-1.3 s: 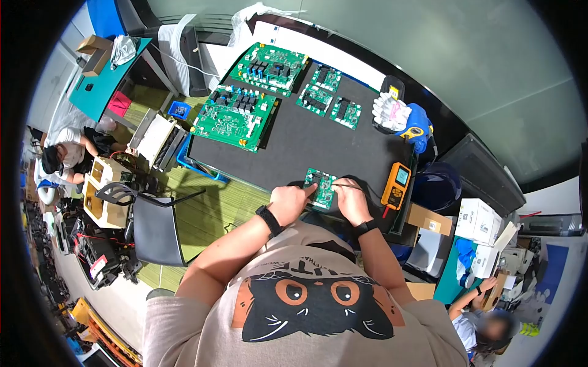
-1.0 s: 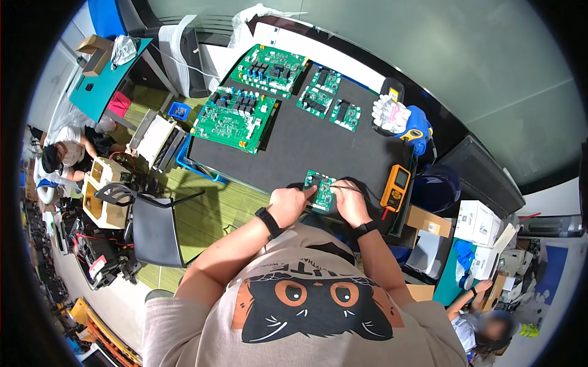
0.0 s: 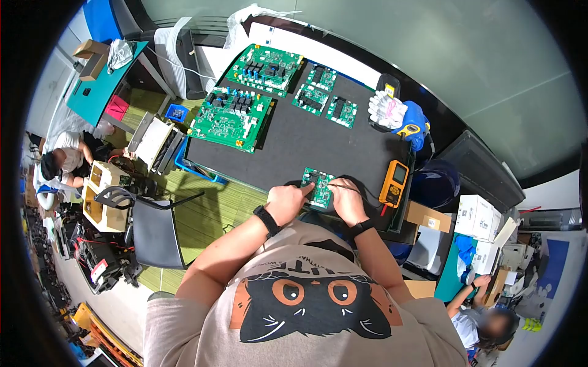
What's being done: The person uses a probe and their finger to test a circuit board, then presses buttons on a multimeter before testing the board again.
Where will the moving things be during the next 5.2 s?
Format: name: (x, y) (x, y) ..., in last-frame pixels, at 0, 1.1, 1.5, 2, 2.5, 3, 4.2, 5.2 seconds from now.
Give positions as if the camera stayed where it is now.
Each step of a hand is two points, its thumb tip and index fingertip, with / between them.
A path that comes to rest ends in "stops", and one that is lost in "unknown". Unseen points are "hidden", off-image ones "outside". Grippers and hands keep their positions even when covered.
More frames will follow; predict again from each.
thin black test probe: (342, 186) (341, 188) (386, 180) (374, 208) (382, 202) (388, 201) (386, 200) (384, 192)
right hand: (333, 189)/(330, 188) (332, 189)/(330, 188) (377, 177)/(380, 177) (364, 206)/(366, 207) (370, 204)/(372, 203) (376, 206)/(375, 206) (374, 206)/(375, 205) (373, 190)/(374, 188)

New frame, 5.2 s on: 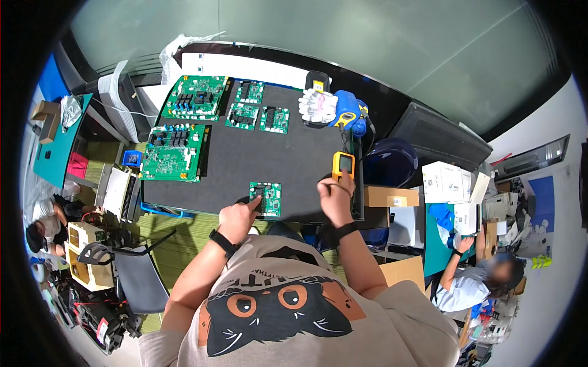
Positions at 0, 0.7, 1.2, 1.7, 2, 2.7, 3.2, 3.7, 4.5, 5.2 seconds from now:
thin black test probe: (332, 185) (313, 181) (305, 178) (283, 199) (277, 202) (288, 183) stops
yellow handheld multimeter: (344, 174) (329, 169) (336, 166) stops
right hand: (320, 186)/(321, 185) (302, 184)/(303, 181) (297, 179)/(298, 178) (273, 202)/(271, 199) (265, 203)/(263, 198) (282, 185)/(281, 184) (280, 188)/(279, 187) stops

